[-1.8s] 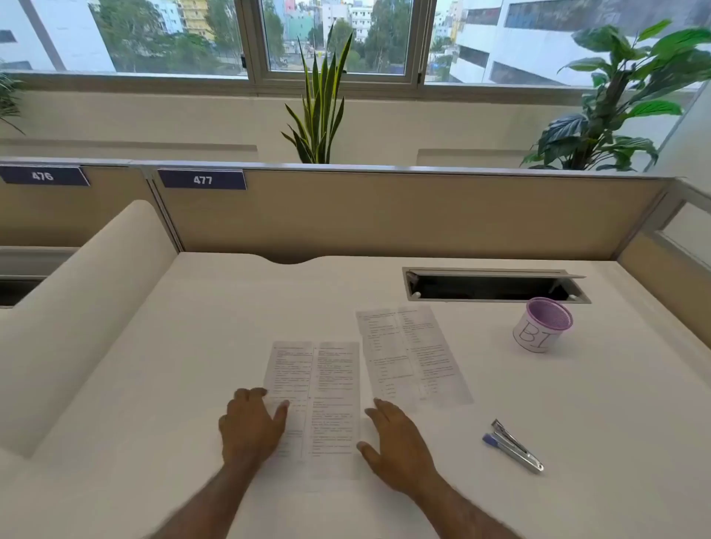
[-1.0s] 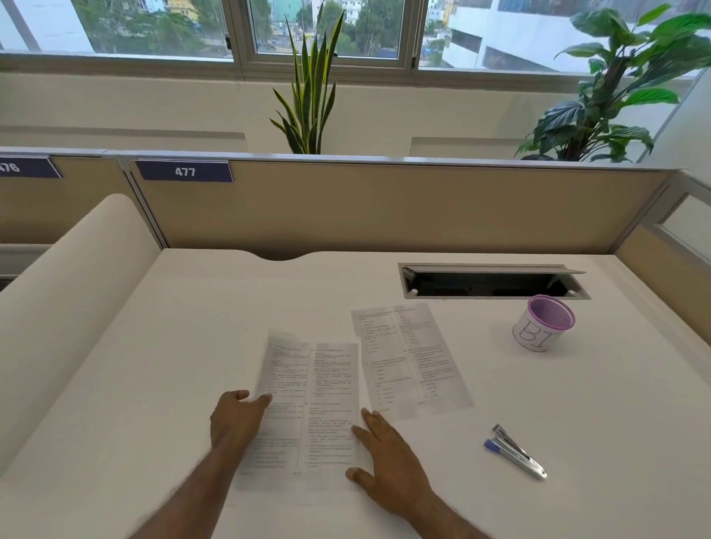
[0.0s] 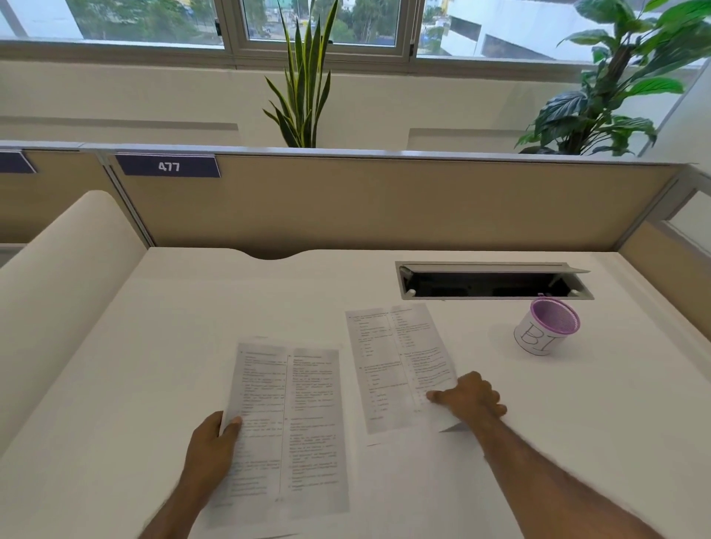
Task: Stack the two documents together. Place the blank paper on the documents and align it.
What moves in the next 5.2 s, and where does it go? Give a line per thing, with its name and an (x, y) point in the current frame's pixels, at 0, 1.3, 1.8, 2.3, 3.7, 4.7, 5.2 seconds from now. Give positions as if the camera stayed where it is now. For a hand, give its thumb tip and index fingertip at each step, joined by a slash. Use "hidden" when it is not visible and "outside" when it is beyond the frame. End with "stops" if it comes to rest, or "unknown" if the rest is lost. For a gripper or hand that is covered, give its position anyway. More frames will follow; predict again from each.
printed document with dense two-column text: (284, 429) (283, 430) (261, 447) hidden hidden hidden hidden
printed document with sparse two-column text: (402, 367) (393, 365) (351, 415) (291, 441) (252, 448) (273, 446) (276, 450)
blank white paper sheet: (424, 467) (424, 467) hidden hidden (428, 462) (401, 427) (360, 437)
left hand: (237, 418)/(244, 423) (235, 418)/(244, 424) (237, 425)/(248, 430) (230, 426)/(237, 450) (185, 441)/(200, 455) (205, 430)/(217, 449) (268, 412)/(274, 435)
right hand: (423, 395)/(462, 388) (422, 389)/(441, 379) (406, 445)/(404, 434) (340, 467)/(341, 463) (412, 417)/(450, 388) (440, 360)/(436, 361) (404, 380)/(401, 383)

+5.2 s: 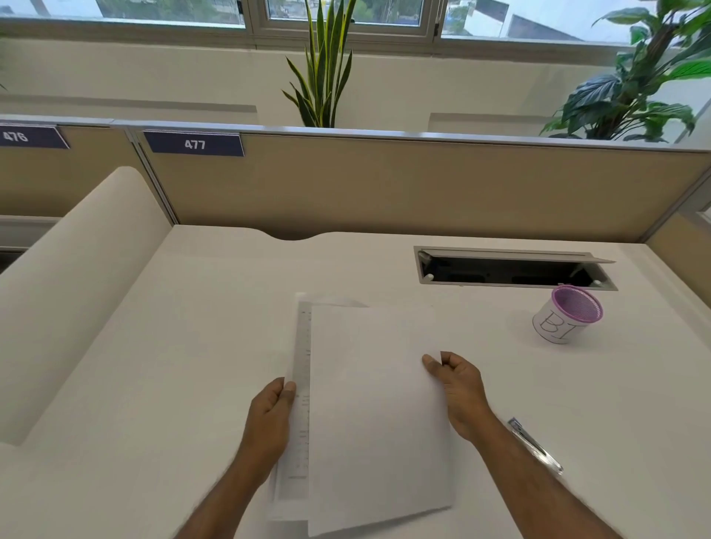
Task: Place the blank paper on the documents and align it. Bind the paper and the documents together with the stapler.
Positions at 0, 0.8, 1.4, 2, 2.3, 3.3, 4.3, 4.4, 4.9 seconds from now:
blank white paper sheet: (378, 411) (360, 431) (383, 373) (415, 387) (415, 387) (404, 437) (396, 450) (395, 454) (391, 471)
silver and blue stapler: (535, 448) (535, 448) (535, 448) (535, 448) (535, 448) hidden (521, 413) (517, 405) (470, 368)
left hand: (291, 382)/(296, 404) (314, 404)/(326, 404) (327, 374)/(338, 372) (350, 381)/(353, 368) (351, 376)/(362, 374) (416, 341)/(421, 353) (398, 346)/(397, 370) (398, 345)/(398, 367) (411, 360)/(405, 383)
right hand: (423, 359)/(420, 362) (403, 376)/(413, 376) (444, 363)/(442, 354) (477, 379)/(477, 365) (479, 384)/(472, 373) (443, 322)/(435, 335) (502, 419)/(508, 409) (508, 395)/(506, 382) (453, 380)/(444, 358)

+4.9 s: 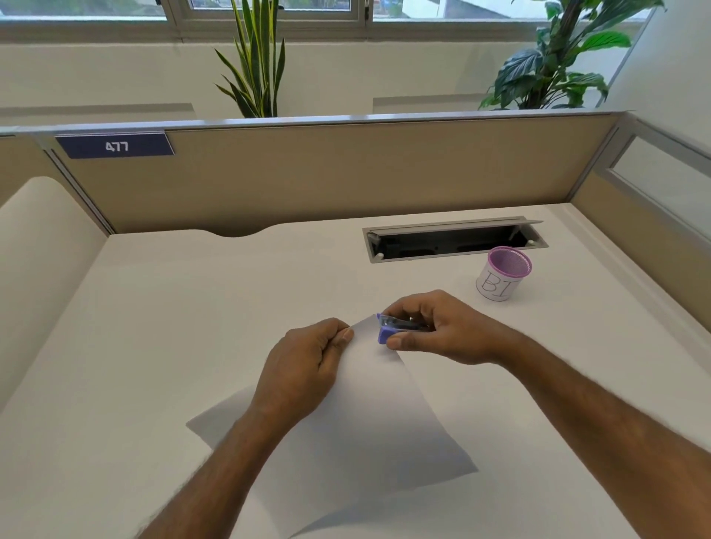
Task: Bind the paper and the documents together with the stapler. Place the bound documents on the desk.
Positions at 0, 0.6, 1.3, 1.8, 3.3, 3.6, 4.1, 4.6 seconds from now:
blank white paper sheet: (339, 433) (334, 439) (338, 442) (353, 399) hidden (325, 267) (313, 330) (326, 285)
silver and blue stapler: (403, 328) (397, 334) (398, 334) (479, 379) (482, 400) stops
left hand: (345, 328)/(344, 350) (355, 335)/(359, 350) (357, 338)/(361, 351) (322, 315)/(337, 327) (355, 297)/(335, 256) (358, 300)/(352, 281) (284, 222)/(302, 243) (266, 233)/(268, 231)
right hand: (386, 340)/(379, 323) (375, 353)/(374, 341) (375, 354)/(375, 342) (455, 377)/(465, 381) (388, 292)/(374, 288) (343, 322)/(343, 279) (374, 315)/(389, 291) (377, 326)/(372, 316)

